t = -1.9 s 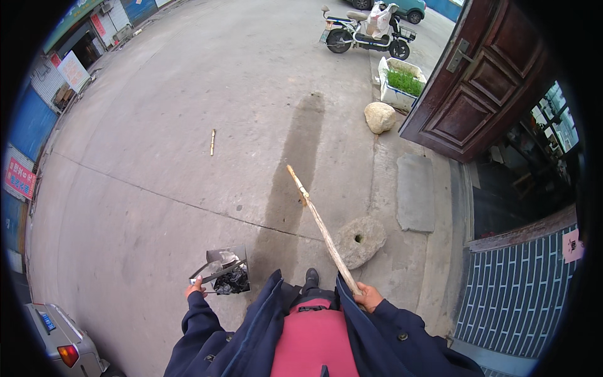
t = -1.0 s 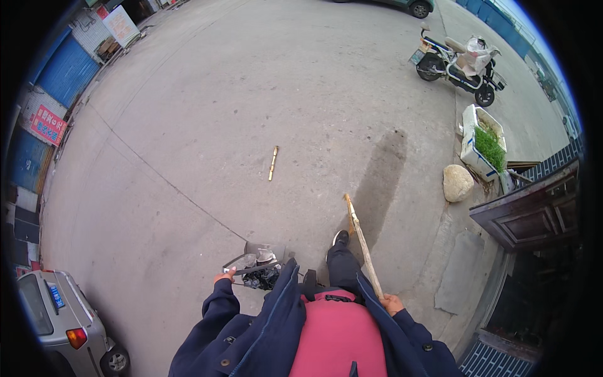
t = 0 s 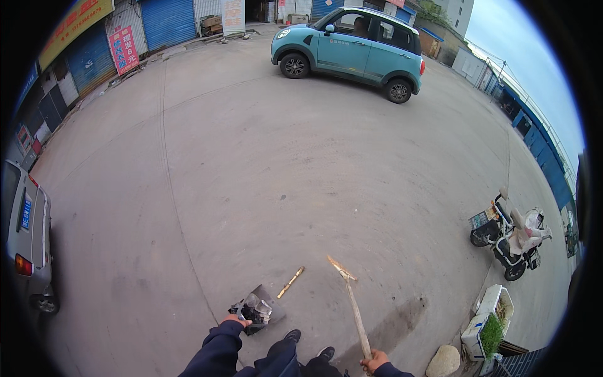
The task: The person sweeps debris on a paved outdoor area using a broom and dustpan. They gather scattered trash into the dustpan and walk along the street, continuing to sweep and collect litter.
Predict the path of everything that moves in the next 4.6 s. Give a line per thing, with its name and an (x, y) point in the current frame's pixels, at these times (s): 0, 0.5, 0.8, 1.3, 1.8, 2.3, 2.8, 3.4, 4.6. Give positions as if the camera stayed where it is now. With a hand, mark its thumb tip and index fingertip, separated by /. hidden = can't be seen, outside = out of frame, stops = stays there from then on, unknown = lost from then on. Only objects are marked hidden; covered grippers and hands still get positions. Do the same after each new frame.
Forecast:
straw broom with wooden handle: (355, 309) (343, 281) (327, 296) (310, 316) (308, 312) (302, 319) (295, 309) (306, 316) (312, 327)
short yellowish stick: (291, 282) (291, 282) (291, 282) (267, 304) (270, 302) (261, 302) (261, 302) (260, 304) (263, 310)
left hand: (251, 322)/(238, 322) (251, 315)/(238, 314) (249, 315)/(236, 313) (249, 315)/(236, 313) (249, 315)/(236, 311) (250, 315)/(237, 311) (251, 315)/(237, 311) (251, 314)/(237, 310) (253, 322)/(240, 315)
right hand: (359, 362)/(361, 357) (356, 320)/(358, 310) (344, 331)/(346, 321) (347, 353)/(342, 339) (336, 355)/(338, 339) (344, 361)/(341, 342) (326, 347)/(326, 330) (347, 358)/(344, 339) (346, 370)/(344, 351)

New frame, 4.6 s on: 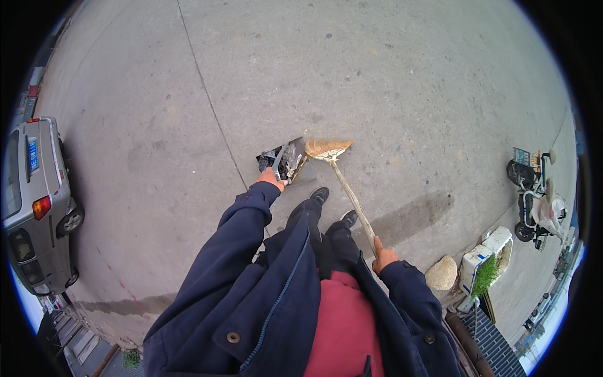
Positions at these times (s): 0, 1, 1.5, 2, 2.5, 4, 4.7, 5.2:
straw broom with wooden handle: (352, 198) (405, 229) (408, 227) (379, 224) (384, 212) (410, 287) (419, 322) (415, 304)
long-handled metal dustpan: (286, 162) (288, 162) (291, 164) (293, 165) (296, 167) (332, 178) (431, 186) (466, 237)
short yellowish stick: (298, 168) (317, 182) (317, 182) (307, 180) (310, 181) (366, 210) (436, 216) (464, 254)
left hand: (285, 182)/(269, 172) (286, 184)/(270, 171) (285, 183)/(270, 172) (282, 184)/(270, 172) (283, 186)/(269, 175) (305, 164)/(290, 164) (432, 161)/(428, 150) (481, 216)/(481, 206)
right hand: (378, 262)/(379, 237) (412, 303)/(423, 279) (409, 291)/(419, 268) (398, 294)/(404, 269) (389, 279)/(397, 257) (367, 327)/(374, 318) (410, 319)/(409, 319) (399, 312)/(399, 312)

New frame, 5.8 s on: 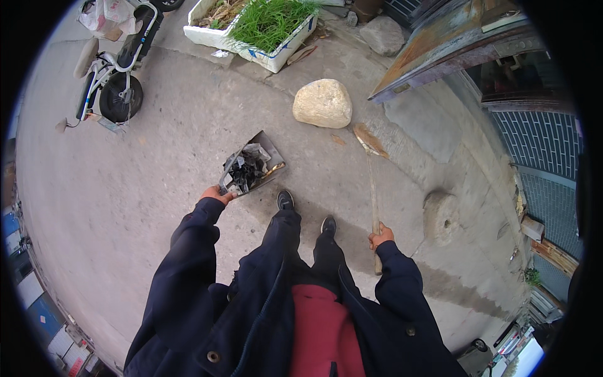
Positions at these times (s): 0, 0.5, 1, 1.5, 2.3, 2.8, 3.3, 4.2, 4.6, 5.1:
straw broom with wooden handle: (374, 198) (354, 201) (327, 195) (284, 199) (362, 60) (345, 60) (333, 48) (279, 102) (291, 90) (276, 153)
long-handled metal dustpan: (253, 164) (243, 155) (232, 163) (227, 162) (233, 151) (237, 144) (233, 148) (231, 152) (216, 155) (211, 159)
short yellowish stick: (271, 171) (259, 167) (246, 175) (243, 173) (245, 144) (248, 136) (245, 138) hidden hidden hidden
small orange-brown scrap: (338, 140) (277, 154) (277, 154) hidden hidden hidden hidden hidden hidden hidden
brown cardboard-like strip: (301, 55) (301, 55) (301, 55) (301, 55) (301, 55) (275, 58) (266, 79) (247, 109) (236, 129) (221, 146)
left hand: (235, 195)/(223, 196) (242, 168)/(229, 170) (231, 184)/(219, 185) (230, 184)/(219, 185) (224, 176)/(215, 183) (227, 184)/(215, 190) (231, 183)/(222, 188) (241, 171)/(231, 179) (233, 165)/(219, 172) (232, 163)/(219, 170)
right hand: (370, 237)/(376, 224) (363, 272)/(369, 252) (349, 261)/(353, 241) (317, 248)/(313, 235) (387, 98)/(388, 87) (386, 88)/(380, 76) (363, 80)/(362, 77) (321, 126)/(320, 118) (347, 113)/(341, 99) (320, 171)/(312, 159)

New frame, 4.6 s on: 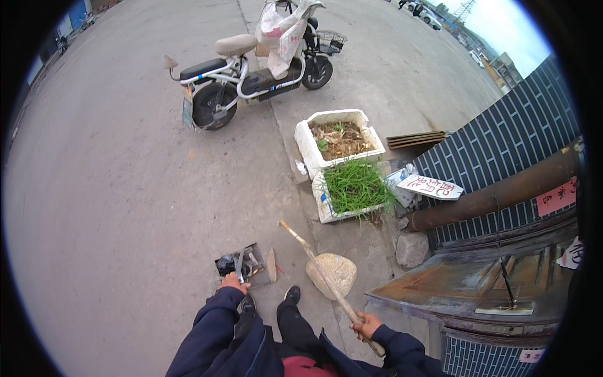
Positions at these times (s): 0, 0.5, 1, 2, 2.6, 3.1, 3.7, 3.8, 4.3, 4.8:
straw broom with wooden handle: (330, 285) (288, 310) (318, 297) (308, 301) (312, 311) (287, 303) (319, 289) (310, 291) (294, 303) (267, 305)
long-handled metal dustpan: (243, 266) (238, 266) (245, 266) (242, 267) (243, 267) (239, 269) (233, 274) (230, 275) (224, 278) (214, 280)
brown cardboard-like strip: (271, 265) (251, 262) (264, 268) (264, 268) (258, 268) (253, 272) (245, 277) (242, 278) (240, 279) (236, 279)
left hand: (248, 285)/(234, 278) (250, 284)/(235, 277) (248, 286)/(234, 278) (250, 284)/(235, 277) (247, 284)/(232, 277) (249, 286)/(233, 279) (235, 290)/(220, 286) (231, 292)/(217, 289) (227, 295)/(212, 292) (221, 295)/(208, 293)
right hand: (350, 327)/(351, 312) (307, 344)/(305, 330) (339, 347)/(337, 343) (326, 357)/(324, 348) (346, 369)/(342, 360) (319, 356)/(318, 344) (339, 346)/(344, 329) (325, 346)/(331, 331) (332, 369)/(335, 351) (299, 347)/(300, 329)

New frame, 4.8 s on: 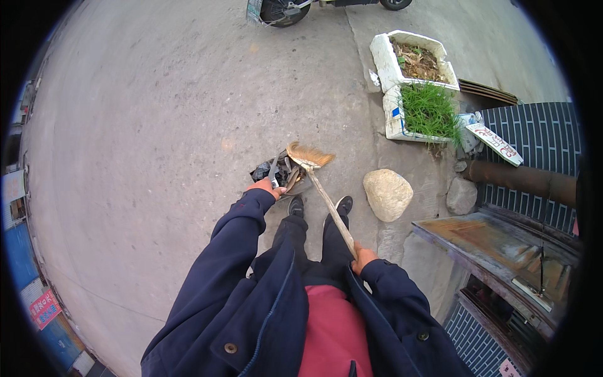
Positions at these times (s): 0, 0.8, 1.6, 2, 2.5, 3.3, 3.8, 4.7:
straw broom with wooden handle: (332, 208) (372, 240) (331, 236) (293, 256) (301, 228) (302, 221) (376, 108) (383, 84)
long-handled metal dustpan: (278, 172) (269, 204) (255, 226) (249, 229) (238, 230) (223, 229) (226, 183) (285, 76)
brown cardboard-like strip: (294, 177) (276, 201) (273, 216) (272, 216) (262, 220) (245, 211) (242, 184) (286, 104)
left hand: (284, 189)/(267, 187) (263, 226)/(248, 220) (259, 241)/(245, 237) (256, 241)/(242, 237) (243, 245)/(230, 244) (217, 234)/(210, 237) (213, 197)/(205, 203) (260, 102)/(247, 106)
right hand: (356, 262)/(360, 242) (375, 297)/(381, 282) (348, 299)/(356, 280) (325, 313)/(328, 294) (315, 280)/(321, 260) (330, 298)/(336, 284) (391, 169)/(396, 155) (398, 127)/(402, 119)

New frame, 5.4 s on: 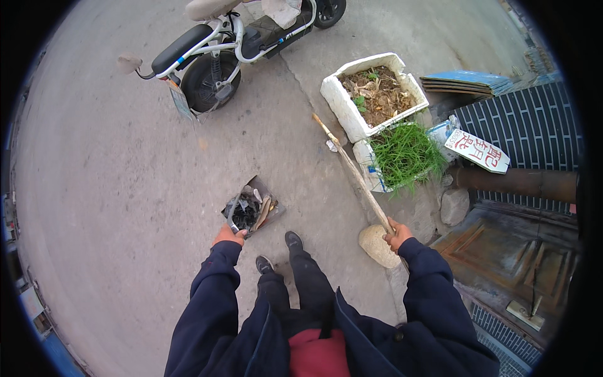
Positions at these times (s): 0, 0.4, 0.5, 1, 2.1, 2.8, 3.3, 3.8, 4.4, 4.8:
straw broom with wooden handle: (360, 181) (357, 188) (352, 203) (326, 204) (295, 259) (266, 288) (144, 241) (101, 210) (53, 185) (43, 174)
long-handled metal dustpan: (253, 206) (253, 205) (251, 207) (244, 210) (240, 228) (214, 265) (149, 287) (133, 285) (104, 266) hidden
brown cardboard-like strip: (263, 212) (262, 213) (261, 212) (258, 214) (255, 226) (224, 254) (147, 275) (130, 273) hidden hidden
crumpled white paper: (332, 145) (328, 149) (317, 159) (270, 181) hidden hidden (166, 253) (155, 271) hidden hidden
left hand: (245, 231)/(230, 230) (246, 231)/(230, 228) (246, 230)/(231, 230) (249, 229)/(233, 229) (241, 245)/(229, 248) (184, 286)/(190, 291) (152, 303)/(160, 306) (131, 302)/(139, 303) (99, 279)/(104, 280) (74, 262)/(77, 263)
right hand: (386, 237)/(390, 219) (375, 244)/(380, 226) (379, 259)/(381, 239) (355, 265)/(358, 241) (330, 303)/(326, 292) (325, 313)/(316, 302) (213, 272)/(209, 258) (118, 219)/(122, 217) (58, 189)/(59, 190) (45, 181)/(46, 183)

